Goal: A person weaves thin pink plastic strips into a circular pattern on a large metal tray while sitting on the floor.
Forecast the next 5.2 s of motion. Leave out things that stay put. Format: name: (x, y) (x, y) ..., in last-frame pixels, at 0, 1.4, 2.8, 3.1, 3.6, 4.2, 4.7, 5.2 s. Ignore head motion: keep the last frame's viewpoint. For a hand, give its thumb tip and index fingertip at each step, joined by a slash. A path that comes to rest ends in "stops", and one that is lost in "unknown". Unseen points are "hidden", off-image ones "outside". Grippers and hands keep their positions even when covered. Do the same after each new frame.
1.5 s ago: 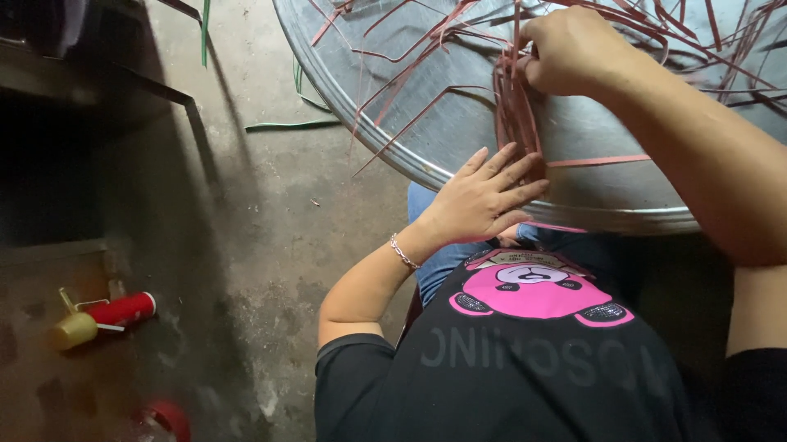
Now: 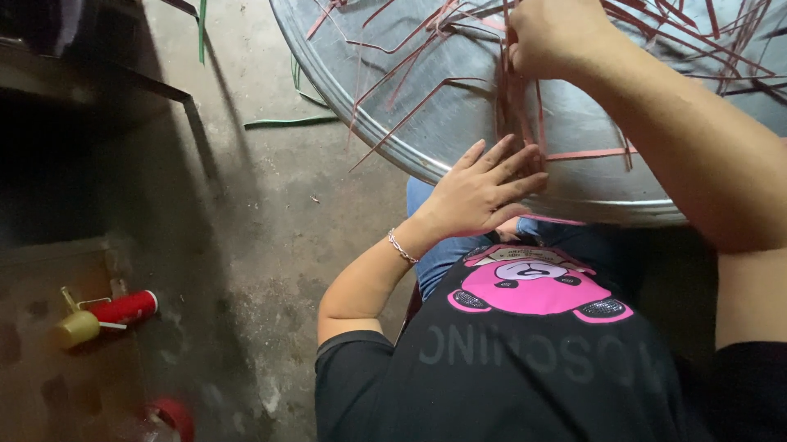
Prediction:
thin pink plastic strip: (639, 31) (649, 63) (562, 88) (553, 96) (551, 93) (547, 112) (544, 125) (553, 135)
right hand: (524, 50)/(523, 42) (537, 100)/(546, 77) (587, 104)/(592, 92) (584, 97)/(579, 95) (577, 85)/(576, 85) (538, 69)/(547, 55) (575, 115)/(569, 113) (559, 138)/(571, 134)

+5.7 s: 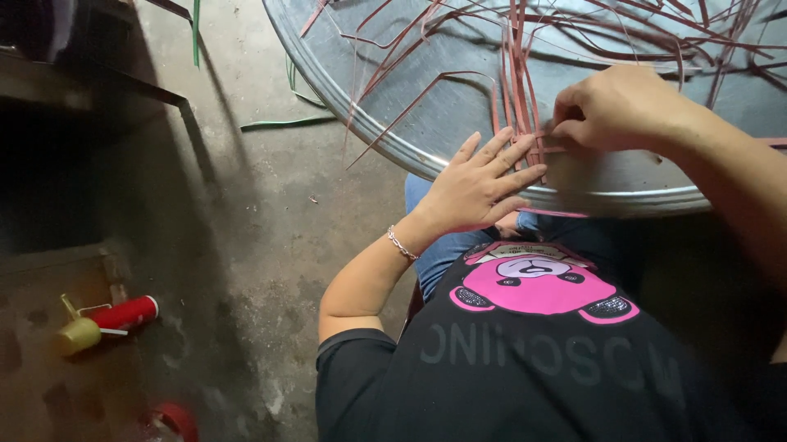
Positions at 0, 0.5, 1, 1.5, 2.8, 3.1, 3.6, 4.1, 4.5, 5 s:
bunch of interwoven pink strips: (520, 120) (519, 121) (521, 122) (520, 122) (524, 126) (528, 141) (526, 135) (524, 60) (524, 50) (523, 28)
thin pink plastic strip: (546, 133) (551, 128) (569, 128) stops
right hand: (568, 129)/(567, 124) (542, 127)/(567, 101) (535, 65)/(532, 61) (521, 67)/(519, 66) (497, 87)/(503, 80) (500, 107)/(508, 103) (521, 106)/(510, 109) (487, 121)/(497, 120) (528, 135)/(525, 135) (505, 113)/(511, 110)

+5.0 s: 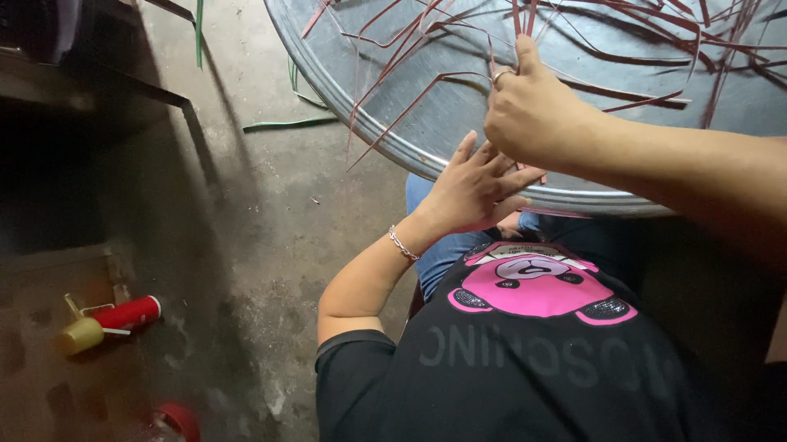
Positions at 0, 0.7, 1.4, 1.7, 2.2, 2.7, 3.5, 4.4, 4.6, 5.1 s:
bunch of interwoven pink strips: (524, 29) (536, 151) (527, 125) (526, 127) (525, 127) (527, 126) (526, 125) (536, 151) stops
thin pink plastic strip: (639, 103) (639, 103) (577, 123) (569, 129) (560, 126) (555, 123) (549, 126) (645, 114) stops
right hand: (506, 114)/(512, 112) (509, 107)/(515, 102) (617, 95)/(609, 85) (597, 125)/(594, 121) (583, 118)/(578, 116) (580, 112)/(576, 115) (568, 122)/(573, 115) (483, 104)/(501, 97) (480, 110)/(496, 98) (467, 95)/(486, 83)

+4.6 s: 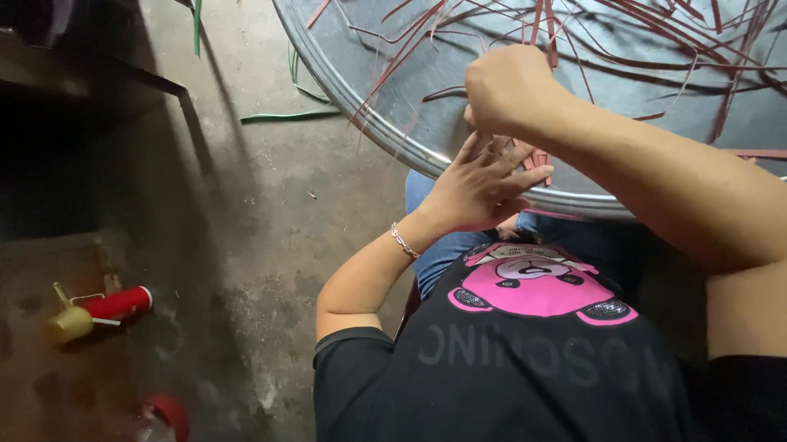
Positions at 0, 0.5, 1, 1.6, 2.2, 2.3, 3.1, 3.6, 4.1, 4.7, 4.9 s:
bunch of interwoven pink strips: (537, 156) (535, 156) (535, 150) (527, 124) stops
thin pink plastic strip: (648, 117) (648, 117) (648, 117) (648, 117) (648, 117) (635, 119) (551, 131) (545, 133) (552, 138) (560, 143) (595, 139)
right hand: (484, 109)/(499, 97) (471, 93)/(491, 82) (461, 94)/(489, 76) (503, 95)/(502, 90) (489, 83)/(497, 42) (513, 83)/(524, 69) (584, 128)/(568, 125) (585, 131)/(557, 129) (580, 136)/(563, 133) (573, 151)/(570, 126) (607, 64)/(616, 54)

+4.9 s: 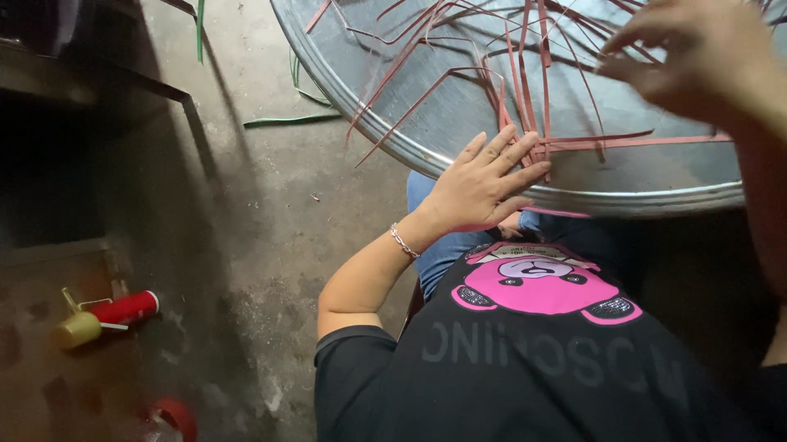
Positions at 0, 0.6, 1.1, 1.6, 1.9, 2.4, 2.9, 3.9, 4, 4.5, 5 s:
left hand: (528, 202)/(545, 160) (515, 195)/(535, 147) (499, 172)/(524, 125) (518, 180)/(530, 155) (518, 181)/(532, 154) (519, 180)/(531, 157) (520, 179)/(527, 159) (524, 178)/(532, 157) (524, 178)/(531, 157) (521, 177)/(531, 155) (503, 175)/(524, 139)
right hand: (606, 62)/(615, 52) (558, 162)/(551, 150) (550, 188)/(549, 156) (546, 186)/(545, 153) (547, 179)/(549, 150) (549, 162)/(548, 136) (557, 122)/(559, 106) (537, 111)/(543, 120) (538, 106)/(543, 113) (537, 103)/(549, 105) (543, 169)/(537, 154)

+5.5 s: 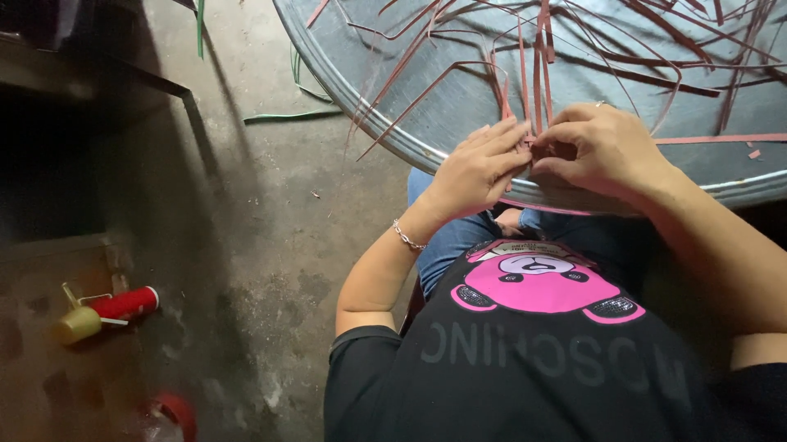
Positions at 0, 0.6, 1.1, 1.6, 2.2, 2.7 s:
left hand: (517, 170)/(530, 153) (507, 183)/(513, 146) (512, 184)/(508, 123) (507, 175)/(514, 136) (512, 186)/(509, 131) (508, 184)/(515, 131)
right hand: (538, 165)/(539, 145) (542, 159)/(538, 148) (530, 159)/(528, 150) (534, 173)/(523, 156) stops

